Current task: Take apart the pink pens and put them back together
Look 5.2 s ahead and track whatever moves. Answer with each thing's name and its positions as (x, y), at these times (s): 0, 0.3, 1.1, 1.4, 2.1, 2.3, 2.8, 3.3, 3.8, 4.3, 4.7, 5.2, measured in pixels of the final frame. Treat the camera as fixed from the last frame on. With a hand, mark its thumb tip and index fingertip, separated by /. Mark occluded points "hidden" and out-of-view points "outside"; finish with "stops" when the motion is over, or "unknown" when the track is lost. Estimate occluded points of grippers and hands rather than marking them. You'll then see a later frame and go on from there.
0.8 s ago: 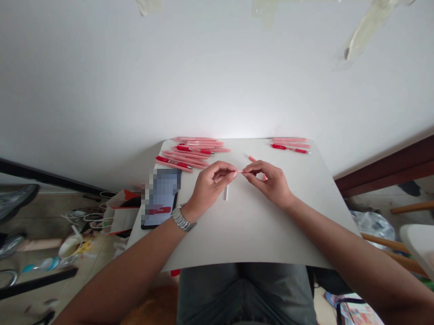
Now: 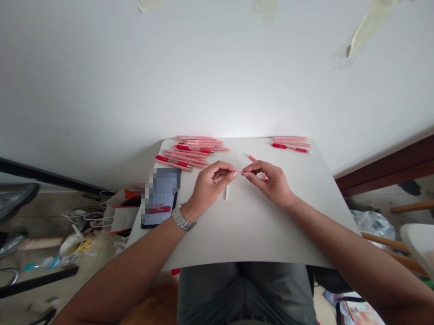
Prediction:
translucent pink pen barrel: (253, 159) (253, 159) (253, 159) (253, 159) (253, 159) (253, 159) (253, 159) (258, 162) (258, 162) (254, 162) (251, 167) (249, 169)
small pink pen clicker: (239, 172) (239, 171) (239, 171) (239, 171) (239, 174) (239, 174) (237, 170) (237, 170) (237, 170) (231, 166) stops
left hand: (237, 175)/(235, 171) (237, 175)/(236, 172) (238, 176)/(236, 172) (238, 175)/(236, 171) (238, 178)/(236, 172) (237, 177)/(236, 173) (236, 175)/(233, 172) (235, 175)/(233, 171) (235, 174)/(232, 170) (232, 169)/(228, 167) stops
right hand: (246, 175)/(244, 173) (245, 175)/(244, 174) (245, 176)/(244, 175) (245, 176)/(244, 175) (245, 177)/(244, 177) (244, 179)/(243, 177) (263, 158)/(264, 159) (264, 164)/(265, 164) (263, 164)/(264, 164) (260, 163)/(260, 164) (257, 168)/(256, 169) (256, 170)/(255, 169)

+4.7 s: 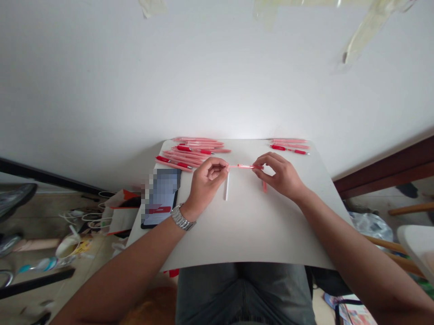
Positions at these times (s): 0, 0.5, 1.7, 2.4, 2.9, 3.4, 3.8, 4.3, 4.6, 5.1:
translucent pink pen barrel: (250, 167) (248, 168) (246, 169) (243, 170) (240, 171) (231, 172) (229, 171) (222, 168) stops
left hand: (231, 169)/(228, 167) (232, 170)/(229, 168) (234, 173)/(233, 170) (235, 173)/(233, 168) (236, 176)/(235, 168) (233, 171)/(231, 168) (231, 169)/(234, 163) (222, 162)/(225, 159) stops
right hand: (256, 169)/(255, 170) (255, 171)/(254, 170) (253, 173)/(252, 172) (251, 175)/(250, 173) (249, 177)/(247, 174) (260, 163)/(259, 165) (261, 166)/(262, 168) (241, 191)/(229, 190) (238, 196)/(228, 194) (237, 194)/(234, 195)

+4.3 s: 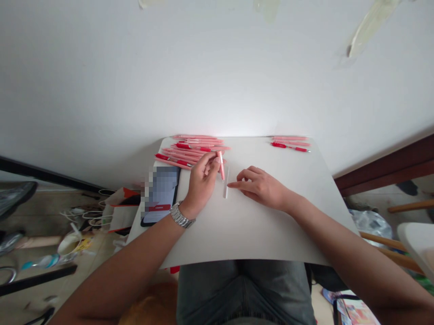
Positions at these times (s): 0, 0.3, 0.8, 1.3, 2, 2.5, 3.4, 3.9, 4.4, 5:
translucent pink pen barrel: (222, 166) (221, 166) (222, 167) (222, 167) (222, 167) (224, 166) (230, 166) (233, 168) (236, 175) (236, 179)
white ink refill: (227, 182) (227, 182) (234, 184) (236, 190) (241, 182) (250, 160) (257, 154) (257, 160) (262, 154) (257, 159)
left hand: (222, 159)/(225, 156) (222, 159)/(223, 156) (223, 158)/(226, 157) (223, 159)/(225, 158) (223, 160)/(225, 159) (226, 160)/(228, 161) (233, 168)/(234, 165) (236, 170)/(235, 165) (241, 177)/(240, 174) (242, 178)/(242, 175)
right hand: (241, 189)/(229, 188) (238, 194)/(228, 192) (237, 192)/(234, 193) (240, 188)/(238, 190) (250, 179)/(249, 181) (258, 163)/(257, 164) (260, 158)/(257, 155) (261, 157)/(263, 153) (269, 150)/(274, 150) (261, 158)/(264, 158)

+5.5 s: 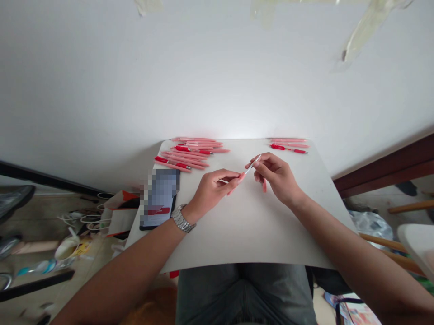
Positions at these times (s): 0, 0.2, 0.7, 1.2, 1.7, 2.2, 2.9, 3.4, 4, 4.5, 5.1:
translucent pink pen barrel: (237, 183) (237, 183) (236, 183) (236, 184) (236, 187) (236, 189) (236, 184) (237, 179) (233, 175) stops
white ink refill: (250, 168) (249, 169) (249, 169) (248, 169) (248, 169) (248, 169) (247, 170) (246, 169) (241, 163) stops
pink pen grip and tip section: (264, 185) (264, 185) (264, 185) (264, 185) (264, 185) (264, 185) (264, 185) (264, 185) (264, 185) (264, 183) (270, 175)
left hand: (242, 181)/(244, 179) (243, 181)/(244, 180) (242, 181)/(243, 181) (241, 181)/(241, 180) (243, 180)/(243, 183) (244, 182)/(244, 183) (243, 180)/(241, 181) (241, 180)/(240, 178) (238, 175)/(237, 173) stops
right hand: (256, 163)/(256, 167) (253, 166)/(253, 170) (251, 168)/(252, 171) (250, 169)/(250, 173) (253, 166)/(252, 170) (251, 169)/(250, 174) (249, 169)/(250, 173) (252, 169)/(249, 168) (262, 169)/(263, 169) (261, 175)/(273, 181) (269, 167)/(273, 174)

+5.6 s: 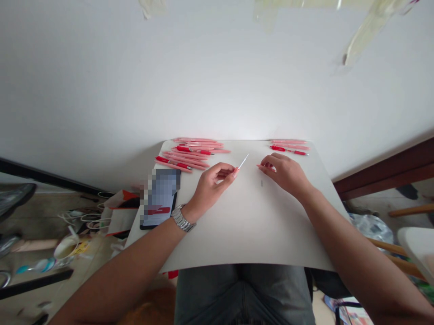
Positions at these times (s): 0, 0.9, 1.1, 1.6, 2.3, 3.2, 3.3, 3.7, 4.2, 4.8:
white ink refill: (242, 162) (242, 163) (242, 163) (242, 163) (242, 163) (240, 161) (235, 160) (235, 160) (235, 168) (234, 166)
small metal pen spring: (262, 183) (262, 183) (262, 183) (262, 183) (261, 182) (259, 180) (257, 179) (251, 182) (246, 184) (244, 183)
left hand: (238, 175)/(237, 173) (238, 175)/(237, 173) (238, 175)/(237, 173) (238, 174)/(237, 173) (237, 175)/(237, 173) (238, 173)/(236, 174) (237, 172)/(235, 175) (233, 170)/(235, 174) (245, 184)/(245, 185) (244, 184)/(244, 184)
right hand: (262, 167)/(264, 168) (265, 164)/(263, 162) (265, 164)/(264, 161) (265, 180)/(263, 175) (266, 185)/(264, 181) (264, 183)/(261, 178) (263, 183)/(259, 178) (256, 187)/(252, 181) (251, 189)/(248, 182) (249, 188)/(243, 183)

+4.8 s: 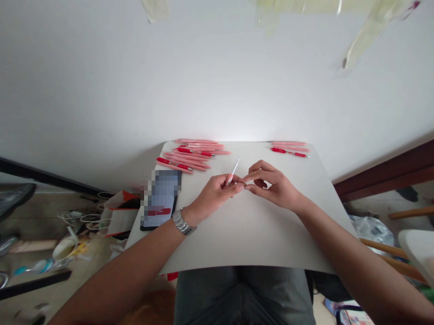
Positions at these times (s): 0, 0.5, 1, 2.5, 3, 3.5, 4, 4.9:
white ink refill: (235, 168) (234, 167) (233, 167) (239, 173) (245, 173) (247, 174) stops
small metal pen spring: (245, 185) (246, 185) (244, 183) (250, 177) (255, 165) (256, 169) (253, 171) (250, 174)
right hand: (249, 190)/(243, 185) (249, 184)/(247, 183) (249, 186)/(245, 183) (254, 179)/(253, 177) (262, 165)/(261, 167) (261, 167)/(260, 168) (259, 170)/(257, 170) (255, 174)/(253, 172)

